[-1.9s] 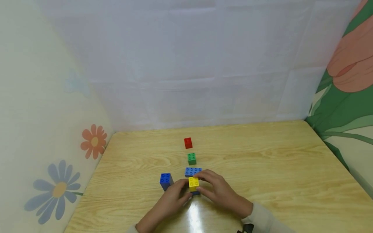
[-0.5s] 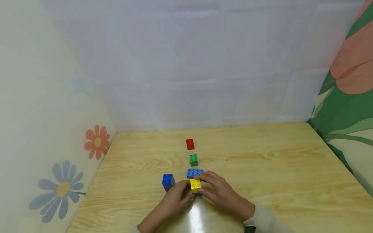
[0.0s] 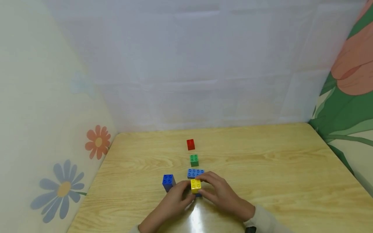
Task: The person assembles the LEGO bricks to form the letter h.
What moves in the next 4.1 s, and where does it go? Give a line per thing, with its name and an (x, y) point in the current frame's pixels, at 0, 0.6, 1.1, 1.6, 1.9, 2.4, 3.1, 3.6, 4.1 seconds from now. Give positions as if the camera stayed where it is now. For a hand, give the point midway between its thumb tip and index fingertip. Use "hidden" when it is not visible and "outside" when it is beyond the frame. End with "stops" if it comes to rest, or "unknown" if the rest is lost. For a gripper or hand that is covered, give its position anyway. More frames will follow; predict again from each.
left hand: (183, 187) (183, 182) (180, 179) (169, 171) (164, 168) (164, 170) (162, 175) (159, 180) (158, 184)
right hand: (185, 183) (189, 176) (194, 170) (195, 168) (193, 169) (193, 171) stops

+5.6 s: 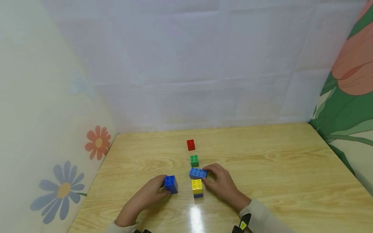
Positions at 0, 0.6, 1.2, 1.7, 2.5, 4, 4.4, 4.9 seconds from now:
dark blue brick stack: (171, 184) (174, 186) (178, 189) (181, 189) (184, 193) stops
light blue 2x4 brick: hidden (198, 171) (197, 171) (194, 174) (188, 182) stops
left hand: (159, 186) (162, 188) (166, 189) (169, 190) stops

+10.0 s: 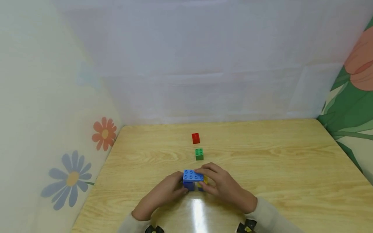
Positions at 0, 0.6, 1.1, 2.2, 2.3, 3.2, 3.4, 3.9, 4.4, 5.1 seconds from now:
right hand: (185, 176) (185, 175) (184, 176) (184, 176) (184, 177) (185, 176) (185, 176) (185, 176) (192, 161) (189, 149)

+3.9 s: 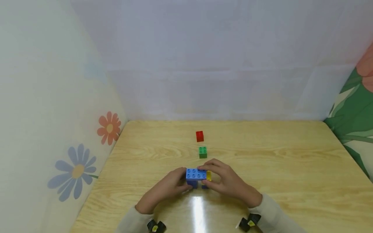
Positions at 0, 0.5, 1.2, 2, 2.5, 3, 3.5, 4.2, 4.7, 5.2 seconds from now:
green 2x2 brick: (203, 152) (203, 152) (203, 152) (203, 152) (202, 153) (202, 153) (199, 153) (189, 167) stops
right hand: (188, 174) (196, 159) (193, 147) (193, 150) (193, 151) (193, 151) (190, 152) (181, 166) stops

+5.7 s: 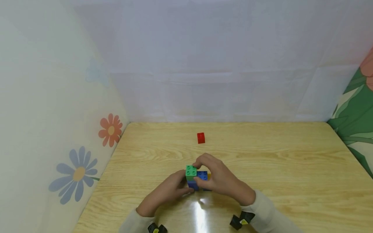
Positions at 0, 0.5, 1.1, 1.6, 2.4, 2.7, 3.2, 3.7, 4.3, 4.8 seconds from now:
right hand: (182, 172) (182, 173) (182, 172) (182, 173) (182, 173) (182, 173) (184, 170) (195, 147) (193, 139) (191, 137)

